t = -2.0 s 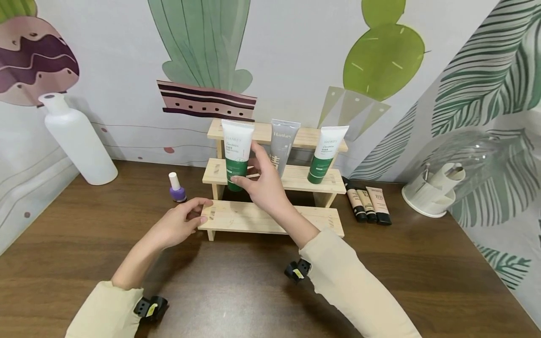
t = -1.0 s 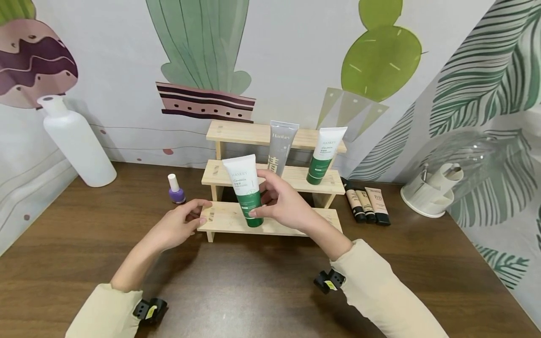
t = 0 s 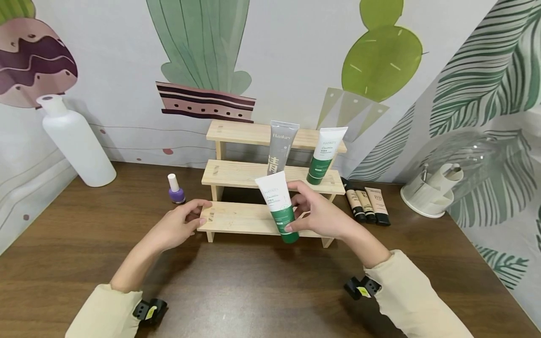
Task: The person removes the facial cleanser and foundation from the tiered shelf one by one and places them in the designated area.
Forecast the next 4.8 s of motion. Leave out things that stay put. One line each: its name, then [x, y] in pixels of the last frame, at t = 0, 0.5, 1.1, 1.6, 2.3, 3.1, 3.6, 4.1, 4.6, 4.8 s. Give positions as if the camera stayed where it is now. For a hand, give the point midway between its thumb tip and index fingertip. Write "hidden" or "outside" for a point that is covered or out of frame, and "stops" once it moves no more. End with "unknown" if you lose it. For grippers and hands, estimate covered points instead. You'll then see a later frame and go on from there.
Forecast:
white and green cleanser tube: [280, 207] [297, 213] [319, 220] [341, 228] [376, 247] [367, 252] stops
right hand: [283, 209] [301, 216] [321, 222] [345, 229] [380, 246] [373, 249] [375, 247] [379, 248] [385, 251] [383, 248]

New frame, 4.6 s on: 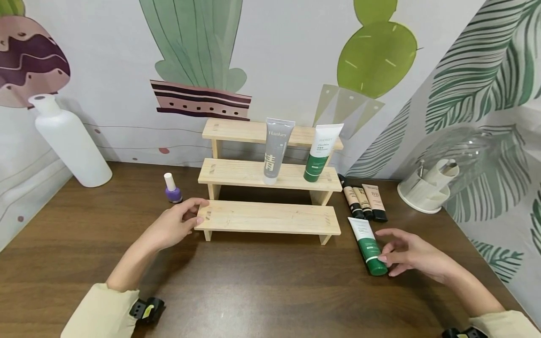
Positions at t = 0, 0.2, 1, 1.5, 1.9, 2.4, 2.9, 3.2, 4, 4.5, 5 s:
gray cleanser tube with white cap: [276, 149] [276, 149] [276, 149] [276, 149] [276, 149] [276, 149] [276, 149] [276, 150] [278, 152] [284, 159] [298, 172]
right hand: [382, 247] [381, 244] [355, 223] [327, 206] [308, 192] [290, 175] [280, 164] [277, 160] [278, 161] [284, 168] [299, 181]

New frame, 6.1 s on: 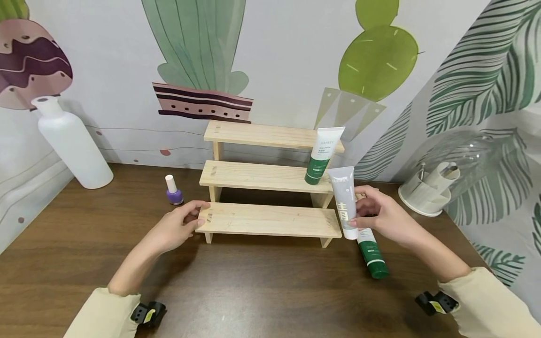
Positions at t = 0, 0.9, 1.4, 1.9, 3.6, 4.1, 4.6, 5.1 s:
gray cleanser tube with white cap: [346, 202] [392, 232] [391, 243] [391, 254] stops
right hand: [348, 210] [395, 235] unknown

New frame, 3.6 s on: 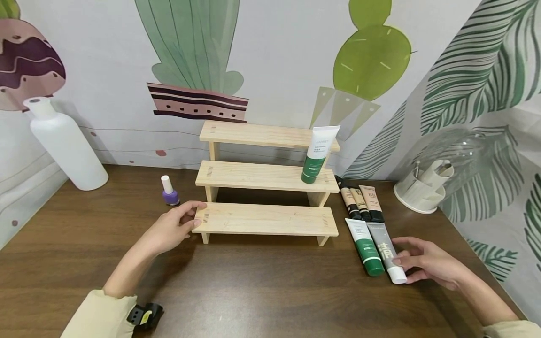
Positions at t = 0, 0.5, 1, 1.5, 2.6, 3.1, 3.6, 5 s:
right hand: [397, 252] [396, 243] [384, 227] [355, 210] [329, 175] [321, 168] [319, 163] unknown

